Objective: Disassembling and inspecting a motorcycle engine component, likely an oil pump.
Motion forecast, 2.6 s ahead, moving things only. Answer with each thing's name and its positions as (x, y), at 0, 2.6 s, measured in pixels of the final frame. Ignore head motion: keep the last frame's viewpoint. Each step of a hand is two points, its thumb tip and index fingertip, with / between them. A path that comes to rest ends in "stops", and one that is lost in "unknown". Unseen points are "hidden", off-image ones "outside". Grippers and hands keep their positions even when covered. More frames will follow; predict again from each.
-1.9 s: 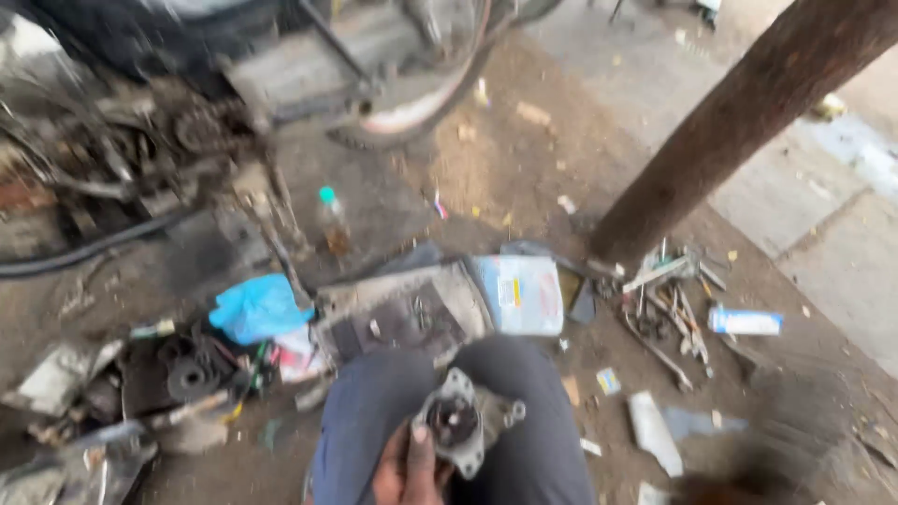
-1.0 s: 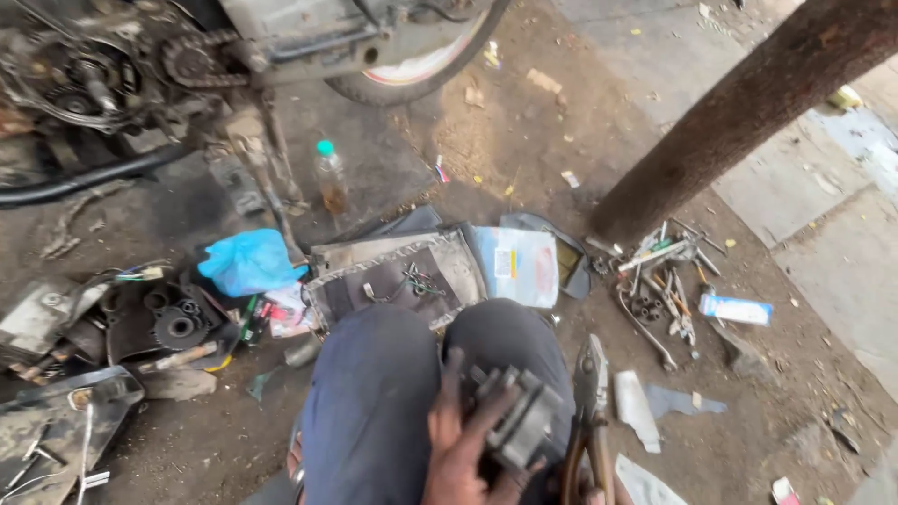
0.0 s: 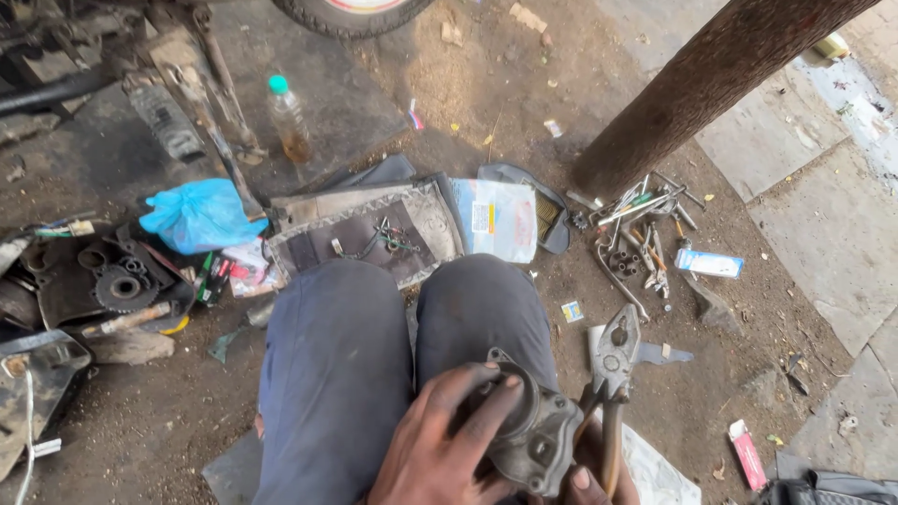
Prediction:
metal pump housing half with large gear: (525, 418) (436, 404)
metal pump housing half with recessed cavity: (550, 452) (453, 415)
left hand: (514, 477)/(513, 389) (441, 389)/(447, 359)

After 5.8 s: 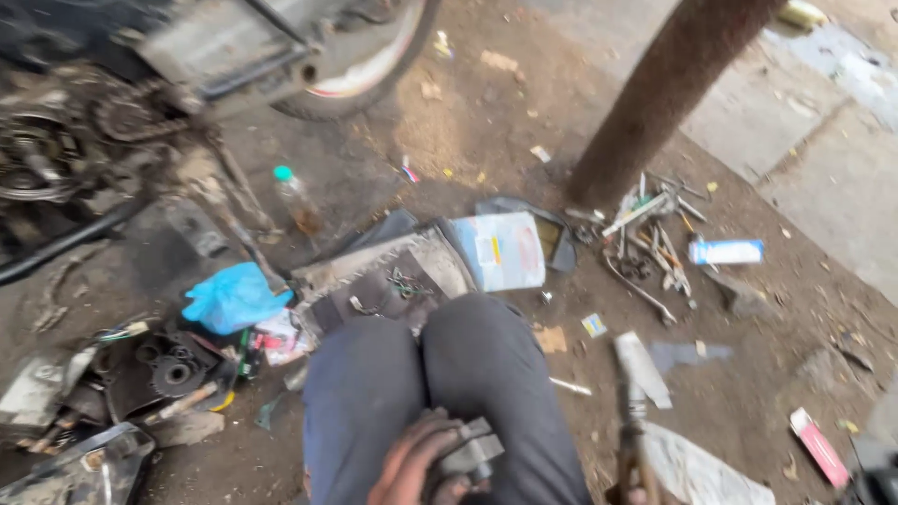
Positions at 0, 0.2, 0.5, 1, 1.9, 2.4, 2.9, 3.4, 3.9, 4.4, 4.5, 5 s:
pliers with brown handles: hidden (647, 465) (637, 454) (570, 408) (584, 389) stops
metal pump housing half with large gear: (460, 440) (456, 466) (465, 474) (450, 471) outside outside outside outside outside outside outside outside
metal pump housing half with recessed cavity: (474, 457) (469, 484) (479, 492) (471, 489) (475, 504) (480, 500) outside outside outside outside outside outside
left hand: (463, 468)/(445, 432) (460, 498)/(438, 453) (447, 485)/(453, 463) (442, 480)/(443, 459) (434, 502)/(428, 486) outside/(432, 481) outside outside/(442, 471) outside/(435, 474) outside/(389, 475) outside/(411, 470) outside/(451, 476)

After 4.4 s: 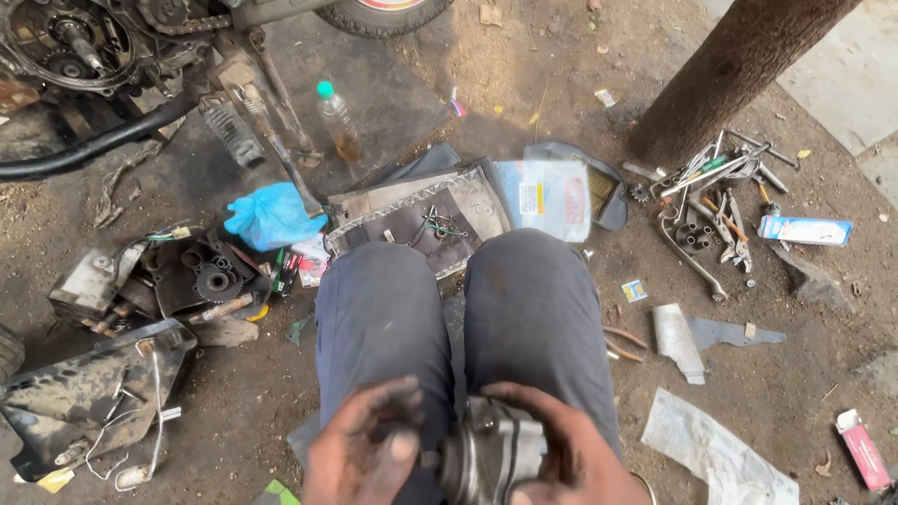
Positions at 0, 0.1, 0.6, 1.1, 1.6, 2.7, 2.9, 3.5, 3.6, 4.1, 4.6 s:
metal pump housing half with large gear: (474, 452) (468, 452) (459, 453) (457, 444) (453, 450) (450, 449) (448, 442) (439, 448) (441, 449) (440, 452) (436, 460)
metal pump housing half with recessed cavity: (519, 449) (515, 446) (498, 445) (499, 431) (493, 437) (484, 439) (480, 432) (478, 436) (480, 440) (477, 445) (473, 455)
left hand: (416, 430)/(410, 388) (437, 457)/(432, 386) outside/(471, 396) outside/(468, 385) (457, 484)/(460, 392) outside/(463, 399) (459, 504)/(472, 403) (448, 488)/(447, 396) (443, 485)/(443, 397) (430, 458)/(442, 405) (422, 463)/(433, 426)
right hand: (510, 485)/(485, 396) (519, 483)/(492, 401) (495, 453)/(497, 407) (492, 443)/(466, 403) (494, 458)/(467, 403) outside/(477, 395) outside/(473, 395) (477, 493)/(474, 382) (476, 493)/(471, 379) (472, 482)/(468, 397) (472, 475)/(458, 417)

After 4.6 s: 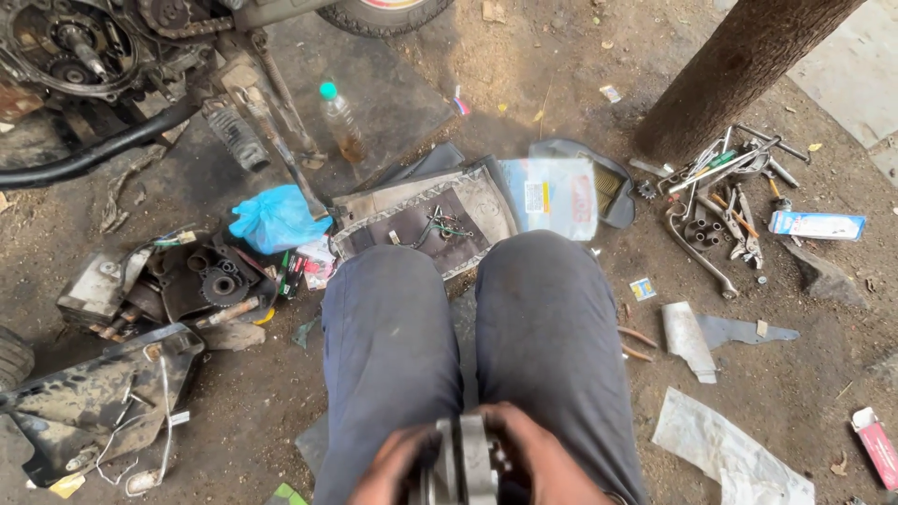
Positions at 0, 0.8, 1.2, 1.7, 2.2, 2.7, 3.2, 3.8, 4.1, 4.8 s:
metal pump housing half with large gear: (441, 466) (435, 444) (466, 349) (459, 347) (455, 339) stops
metal pump housing half with recessed cavity: (478, 460) (556, 442) (617, 416) (573, 394) (538, 421) (537, 434) (560, 429) (537, 450) (526, 468) (513, 485)
left hand: (426, 469)/(437, 431) (414, 465)/(410, 419) (496, 376)/(488, 313) (460, 335)/(428, 278) (512, 411)/(511, 382) (500, 421)/(497, 400) (534, 435)/(520, 395) (491, 467)/(499, 470) (484, 481)/(494, 476) (469, 497)/(476, 499)
right hand: (477, 482)/(463, 423) (582, 487)/(542, 391) (652, 474)/(598, 344) (579, 449)/(595, 350) (558, 430)/(544, 384) (555, 434)/(531, 399) (568, 442)/(560, 392) (556, 469)/(543, 447) (560, 489)/(542, 462) outside

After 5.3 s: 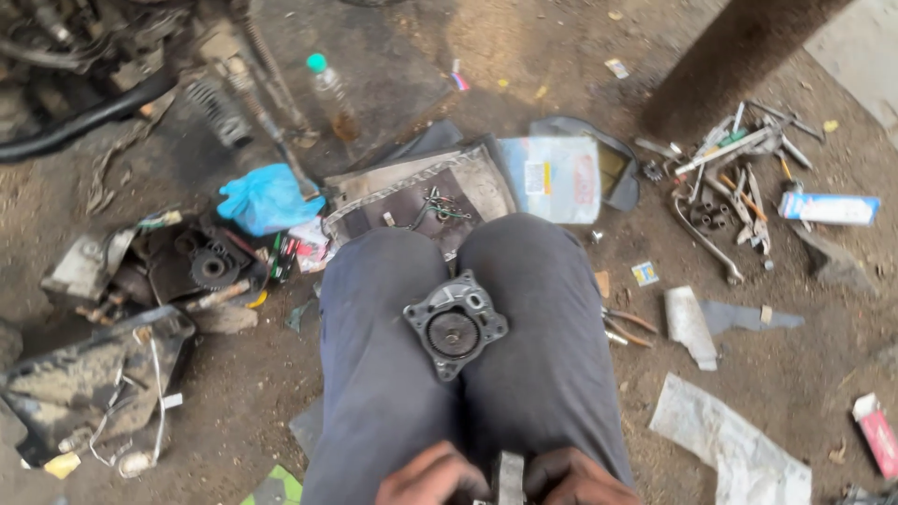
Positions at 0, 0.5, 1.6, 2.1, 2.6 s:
metal pump housing half with recessed cavity: (509, 478) (507, 482) (489, 478) (494, 474) (500, 467)
left hand: (471, 485)/(467, 492) (490, 480)/(475, 490) unknown
right hand: (551, 500)/outside (521, 477)/(508, 450) outside/(499, 502) unknown

